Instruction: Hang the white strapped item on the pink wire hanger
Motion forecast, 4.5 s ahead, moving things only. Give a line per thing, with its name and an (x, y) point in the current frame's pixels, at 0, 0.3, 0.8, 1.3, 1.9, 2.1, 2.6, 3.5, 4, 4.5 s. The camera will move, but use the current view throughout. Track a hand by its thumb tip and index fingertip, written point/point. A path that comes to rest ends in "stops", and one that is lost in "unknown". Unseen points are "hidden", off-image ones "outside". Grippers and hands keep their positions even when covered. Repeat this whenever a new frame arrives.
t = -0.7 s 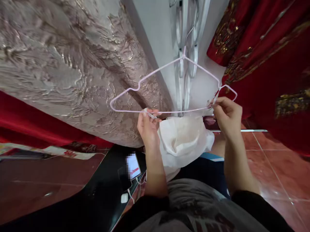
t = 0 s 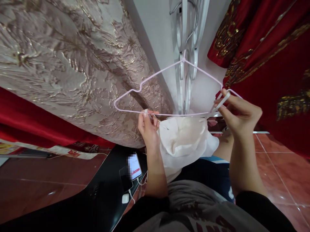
pink wire hanger: (182, 89) (184, 89) (191, 87) (192, 87) (192, 86) (192, 86) (188, 87) (192, 87) (197, 84) (195, 85)
white strapped garment: (184, 140) (195, 139) (178, 143) (179, 144) (187, 141) (198, 138) (188, 139) (187, 141) (183, 141) (176, 138)
left hand: (148, 110)/(151, 114) (149, 110)/(153, 114) (149, 118)/(149, 114) (151, 98)/(149, 101) (152, 111)/(154, 115) (148, 111)/(152, 116) (143, 110)/(148, 117) (150, 112)/(153, 117) (161, 119)/(165, 122) (131, 116)/(125, 111)
right hand: (214, 105)/(218, 94) (272, 91)/(277, 87) (200, 111)/(200, 105) (200, 113)/(203, 105) (228, 110)/(242, 99) (239, 101)/(257, 88) (227, 91)/(233, 87) (221, 94)/(229, 72) (192, 114)/(192, 112) (192, 117)/(189, 112)

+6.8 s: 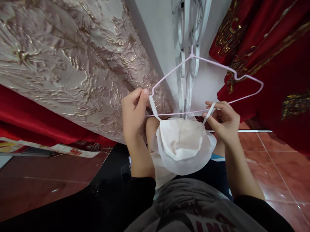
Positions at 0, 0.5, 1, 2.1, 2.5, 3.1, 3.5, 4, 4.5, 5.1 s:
pink wire hanger: (193, 84) (194, 85) (187, 86) (191, 85) (186, 85) (185, 87) (185, 86) (189, 86) (194, 85) (193, 85)
white strapped garment: (181, 143) (186, 140) (191, 139) (188, 140) (181, 137) (185, 139) (189, 137) (184, 143) (174, 142) (181, 145)
left hand: (146, 91)/(143, 103) (149, 108)/(154, 113) (145, 108)/(149, 115) (120, 109)/(138, 104) (145, 110)/(152, 111) (146, 108)/(152, 116) (148, 108)/(152, 116) (152, 109)/(157, 115) (129, 118)/(124, 112) (151, 95)/(151, 105)
right hand: (201, 115)/(205, 106) (222, 111)/(236, 103) (218, 101)/(231, 89) (200, 110)/(200, 114) (194, 112)/(194, 115) (220, 97)/(221, 92) (235, 85)/(247, 73) (193, 114)/(195, 110) (199, 116)/(198, 113) (196, 119)/(199, 113)

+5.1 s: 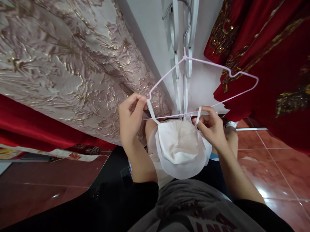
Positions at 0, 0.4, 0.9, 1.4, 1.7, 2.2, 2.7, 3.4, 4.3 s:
pink wire hanger: (188, 86) (190, 84) (185, 85) (185, 86) (183, 85) (185, 87) (178, 87) (178, 88) (185, 86)
white strapped garment: (179, 145) (179, 142) (190, 137) (181, 140) (181, 140) (182, 143) (174, 138) (183, 140) (190, 139)
left hand: (147, 96)/(147, 107) (147, 111)/(147, 111) (138, 108)/(138, 113) (140, 109)/(139, 114) (137, 111)/(137, 113) (151, 121)/(155, 124) (137, 111)/(140, 110) (145, 114)/(152, 119) (151, 114)/(158, 118)
right hand: (192, 119)/(195, 113) (193, 120)/(195, 109) (230, 97)/(239, 84) (221, 102)/(221, 95) (192, 123)/(194, 110) (193, 120)/(198, 110) (187, 124)/(189, 112) (213, 103)/(209, 102) (224, 106)/(226, 106)

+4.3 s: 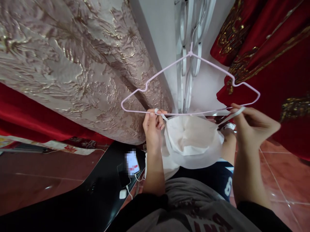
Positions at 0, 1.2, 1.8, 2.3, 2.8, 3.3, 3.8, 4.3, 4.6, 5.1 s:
white strapped garment: (191, 139) (174, 140) (179, 139) (191, 137) (183, 137) (183, 137) (186, 141) (180, 139) (189, 137) (186, 138)
left hand: (153, 111)/(160, 115) (134, 92)/(134, 89) (138, 101)/(142, 102) (139, 105)/(141, 108) (141, 107)/(142, 111) (149, 110)/(150, 109) (114, 117)/(134, 109) (149, 110)/(152, 112) (153, 110)/(156, 115) (153, 109)/(155, 113)
right hand: (228, 108)/(231, 108) (202, 118)/(208, 110) (201, 118)/(207, 111) (247, 101)/(255, 95) (236, 97)/(239, 90) (196, 113)/(198, 110) (196, 111)/(200, 113) (191, 114)/(194, 115) (222, 108)/(228, 101) (222, 94)/(225, 86)

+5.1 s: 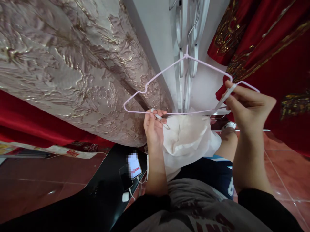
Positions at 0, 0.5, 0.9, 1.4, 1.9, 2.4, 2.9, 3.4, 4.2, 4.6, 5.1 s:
white strapped garment: (186, 139) (198, 139) (179, 142) (171, 142) (178, 141) (175, 141) (178, 138) (181, 138) (186, 139) (183, 140) (177, 137)
left hand: (152, 111)/(155, 115) (152, 111)/(155, 115) (149, 115)/(146, 113) (131, 100)/(129, 95) (139, 92)/(144, 100) (146, 89)/(148, 96) (148, 104)/(146, 105) (152, 110)/(153, 114) (153, 110)/(155, 115) (150, 118)/(155, 120) (132, 109)/(138, 103)
right hand: (221, 94)/(224, 86) (255, 101)/(253, 100) (204, 112)/(202, 112) (201, 115)/(202, 113) (198, 116)/(203, 112) (196, 115)/(202, 111) (195, 119)/(200, 113) unknown

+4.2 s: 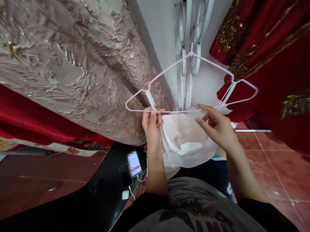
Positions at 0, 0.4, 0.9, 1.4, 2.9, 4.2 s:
pink wire hanger: (191, 82) (192, 83) (192, 82) (183, 83) (194, 83) (195, 82)
white strapped garment: (186, 137) (184, 138) (178, 136) (183, 138) (178, 140) (183, 139)
left hand: (155, 108)/(156, 114) (152, 116)/(157, 118) (133, 107)/(139, 102) (151, 107)/(157, 114) (135, 115)/(137, 110) (155, 108)/(154, 112)
right hand: (197, 120)/(197, 109) (197, 109)/(198, 113) (197, 109)/(197, 113) (215, 104)/(214, 102) (205, 114)/(205, 111) (208, 115)/(211, 107)

